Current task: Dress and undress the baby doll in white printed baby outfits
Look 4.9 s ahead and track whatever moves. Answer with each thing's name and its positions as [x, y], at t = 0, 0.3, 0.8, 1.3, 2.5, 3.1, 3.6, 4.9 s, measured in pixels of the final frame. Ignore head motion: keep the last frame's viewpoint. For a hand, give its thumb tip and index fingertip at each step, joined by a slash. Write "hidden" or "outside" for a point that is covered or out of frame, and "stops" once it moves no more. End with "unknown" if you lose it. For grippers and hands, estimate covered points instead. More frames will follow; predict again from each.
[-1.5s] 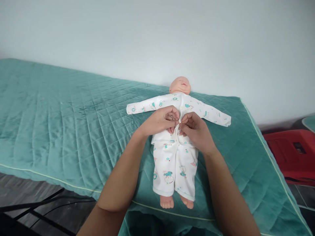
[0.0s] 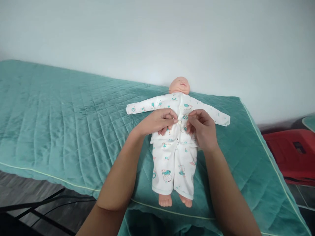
white printed baby shirt: [178, 110] [178, 110] [177, 112] [177, 112] [178, 118] [178, 118] [178, 118] [178, 116]
left hand: [179, 122]/[177, 122] [179, 131]/[179, 132] [183, 137]/[169, 140] [175, 142]/[176, 144] [183, 105]/[188, 94] [182, 104]/[183, 94] [178, 101]/[184, 98] [133, 112]/[135, 102]
right hand: [188, 116]/[190, 116] [189, 115]/[189, 115] [187, 116]/[186, 117] [200, 114]/[199, 114] [183, 106]/[182, 96] [182, 101]/[180, 96] [188, 105]/[185, 98] [213, 125]/[223, 117]

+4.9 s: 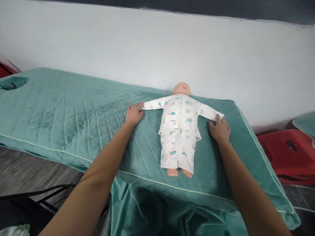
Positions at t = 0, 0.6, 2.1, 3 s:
left hand: [143, 110]/[144, 102] [135, 107]/[136, 102] [164, 169]/[164, 165] [180, 171]/[184, 165]
right hand: [210, 121]/[218, 115] [211, 120]/[219, 116] [180, 175]/[178, 164] [194, 175]/[195, 164]

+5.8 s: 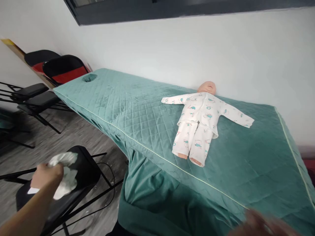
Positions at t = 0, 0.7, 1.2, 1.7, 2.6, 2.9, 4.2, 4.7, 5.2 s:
crumpled cream baby garment: [62, 174] [188, 171] [260, 144] [258, 153] stops
left hand: [64, 165]/[51, 168] [185, 161]/[175, 142] [187, 149]/[186, 140] [176, 118]/[178, 116] [203, 94]/[207, 93] [203, 94]/[207, 92] [203, 95]/[208, 93] [202, 97]/[205, 99] [203, 100]/[206, 100]

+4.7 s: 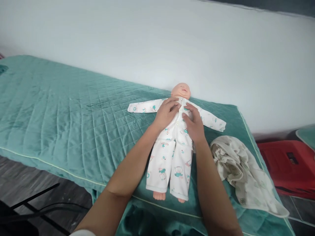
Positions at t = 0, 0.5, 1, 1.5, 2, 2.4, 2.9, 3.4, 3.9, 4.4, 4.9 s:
left hand: [179, 107]/[181, 108] [179, 110]/[183, 109] [180, 112]/[181, 112] [178, 122]/[181, 124] [176, 125]/[179, 125] [177, 125]/[179, 125] [178, 126]/[180, 125] [177, 126]/[179, 125] [179, 125]/[179, 124] [180, 125]/[177, 126] [171, 108]/[166, 106]
right hand: [183, 115]/[184, 108] [183, 120]/[181, 112] [182, 121]/[183, 112] [182, 122]/[186, 113] [180, 125]/[185, 111] [180, 125]/[184, 112] [178, 125]/[183, 112] [178, 124]/[183, 112] [178, 125]/[184, 111] [180, 124]/[180, 122] [191, 117]/[194, 114]

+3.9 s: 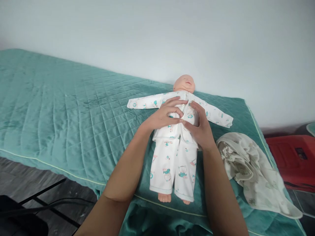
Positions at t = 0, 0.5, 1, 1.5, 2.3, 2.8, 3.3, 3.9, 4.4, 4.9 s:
white printed baby shirt: [182, 115] [182, 115] [181, 115] [182, 113] [182, 114] [181, 112] [179, 113] [179, 114] [179, 114] [157, 120]
left hand: [184, 121]/[183, 121] [185, 122]/[182, 122] [174, 103]/[169, 101] [163, 96]/[159, 101] [143, 93]/[142, 96] [165, 100]/[164, 96] [150, 97]/[151, 95] [151, 98]/[153, 96] [154, 98]/[155, 95] [152, 96]/[153, 95]
right hand: [183, 122]/[189, 105] [185, 120]/[185, 118] [197, 113]/[199, 109] [194, 115]/[192, 114] [220, 114]/[224, 113] [199, 114]/[202, 110] [212, 107]/[211, 108] [200, 111]/[200, 103] [197, 103]/[194, 90] [157, 104]/[156, 100]

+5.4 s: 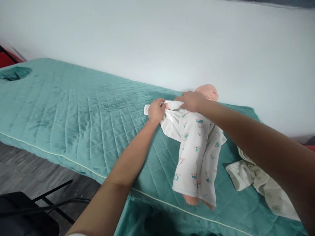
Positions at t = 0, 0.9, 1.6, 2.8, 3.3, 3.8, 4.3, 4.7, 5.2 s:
white printed baby shirt: [172, 123] [173, 125] [170, 122] [217, 132] [214, 130] [213, 127] [213, 126] [213, 129] [215, 131]
baby doll: [201, 136] [199, 139] [193, 139] [188, 138] [184, 135] [183, 133] [182, 131] [183, 134] [191, 136]
left hand: [162, 104]/[165, 101] [168, 109]/[170, 101] [166, 108]/[166, 101] [218, 115]/[215, 112] [213, 118]/[212, 117] [213, 111]/[216, 108] [212, 106]/[216, 103] [214, 113]/[217, 109] [197, 101]/[196, 98]
right hand: [180, 106]/[175, 102] [177, 108]/[173, 104] [215, 114]/[214, 108] [223, 116]/[218, 114] [224, 116]/[220, 115] [229, 115]/[225, 113] [228, 116]/[226, 114] [225, 121]/[226, 113] [213, 117]/[210, 108]

